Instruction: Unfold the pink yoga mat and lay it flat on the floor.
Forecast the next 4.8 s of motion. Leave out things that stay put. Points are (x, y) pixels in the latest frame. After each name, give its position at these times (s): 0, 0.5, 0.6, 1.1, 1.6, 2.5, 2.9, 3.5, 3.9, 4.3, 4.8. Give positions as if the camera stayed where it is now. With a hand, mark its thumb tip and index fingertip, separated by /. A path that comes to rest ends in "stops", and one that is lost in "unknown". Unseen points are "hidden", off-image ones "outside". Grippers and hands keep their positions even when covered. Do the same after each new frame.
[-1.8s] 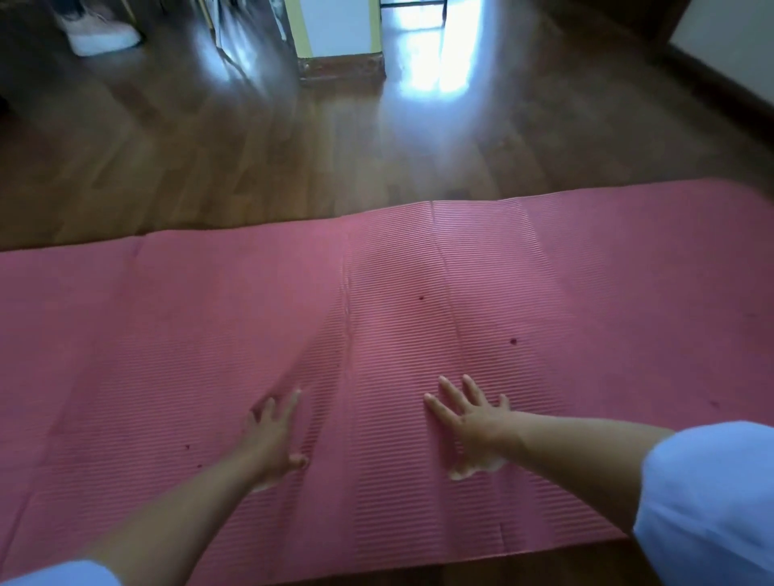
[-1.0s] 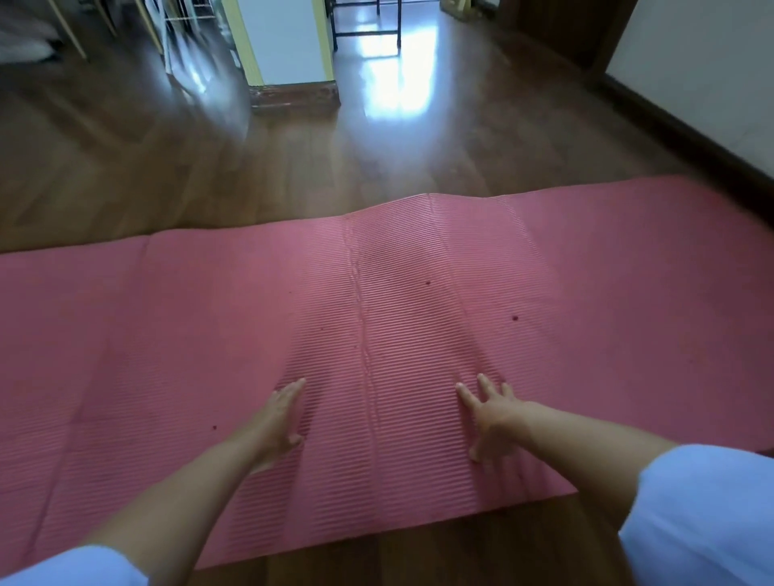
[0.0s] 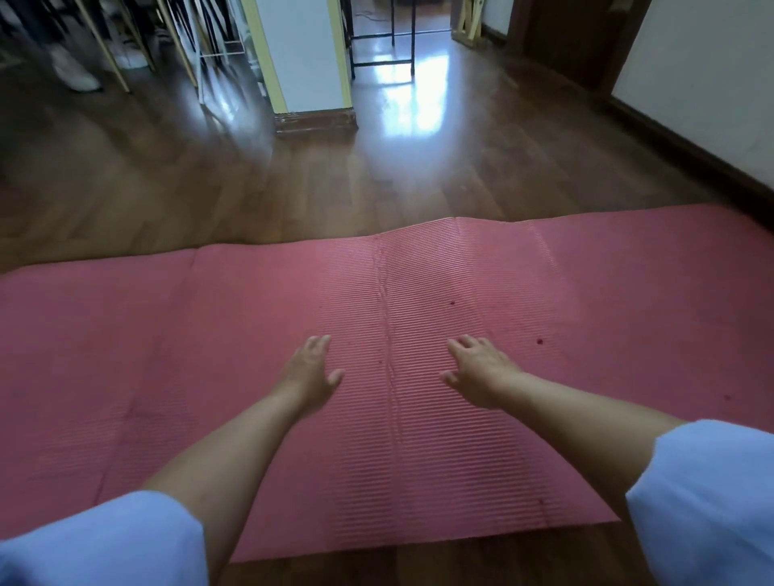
left hand: (342, 365)/(326, 327) (218, 385)/(179, 350) (199, 377)/(157, 343) (196, 280)/(158, 247) outside unknown
right hand: (439, 371)/(447, 339) (343, 360)/(356, 311) (315, 363)/(330, 310) (282, 289)/(312, 239) outside unknown

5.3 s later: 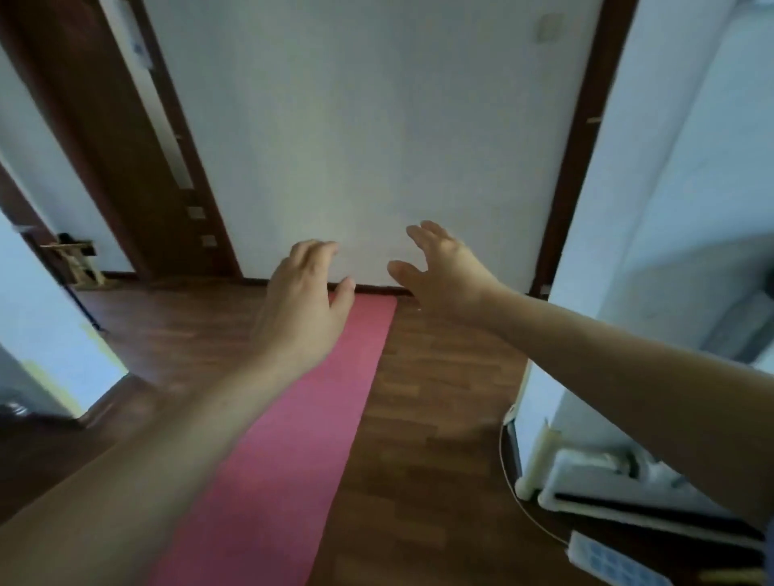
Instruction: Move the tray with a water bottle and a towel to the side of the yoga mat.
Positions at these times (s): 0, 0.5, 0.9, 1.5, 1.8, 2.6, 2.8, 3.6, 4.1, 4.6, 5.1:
light green tray: hidden outside outside outside outside outside outside outside outside (498, 437) (369, 339)
clear water bottle with white lid: hidden outside outside outside outside outside outside outside outside (426, 359) (319, 300)
folded white ribbed towel: hidden hidden outside outside outside outside outside outside outside (577, 438) (434, 340)
left hand: (349, 273)/(333, 238) (585, 348)/(575, 307) outside outside outside outside outside outside (718, 464)/(667, 470) (388, 363)/(361, 372) (291, 307)/(276, 325)
right hand: (389, 259)/(409, 223) (636, 350)/(665, 326) outside outside outside outside outside outside outside (621, 416)/(657, 411) (451, 314)/(478, 309)

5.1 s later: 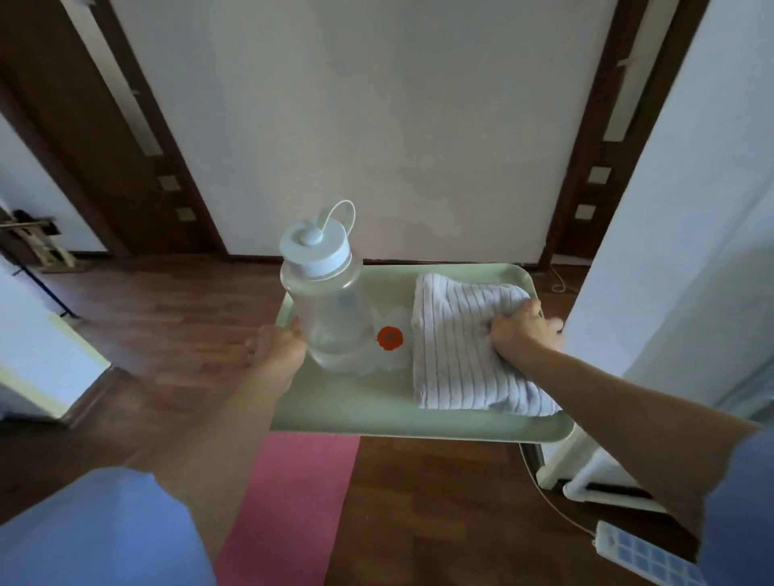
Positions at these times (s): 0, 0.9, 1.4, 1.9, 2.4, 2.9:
light green tray: (399, 355) (402, 240) (416, 258) (418, 321) (424, 345) (424, 350)
clear water bottle with white lid: (329, 304) (366, 212) (387, 237) (398, 302) (406, 329) (408, 336)
folded white ribbed towel: (474, 346) (439, 230) (445, 250) (441, 318) (446, 343) (446, 350)
left hand: (293, 315)/(274, 336) (346, 221)/(329, 234) (371, 247)/(360, 256) (385, 308)/(374, 314) (394, 333)/(383, 338) (396, 338)/(387, 342)
right hand: (503, 317)/(533, 308) (453, 219)/(474, 214) (457, 241)/(473, 236) (451, 310)/(464, 306) (454, 336)/(466, 333) (455, 344)/(464, 342)

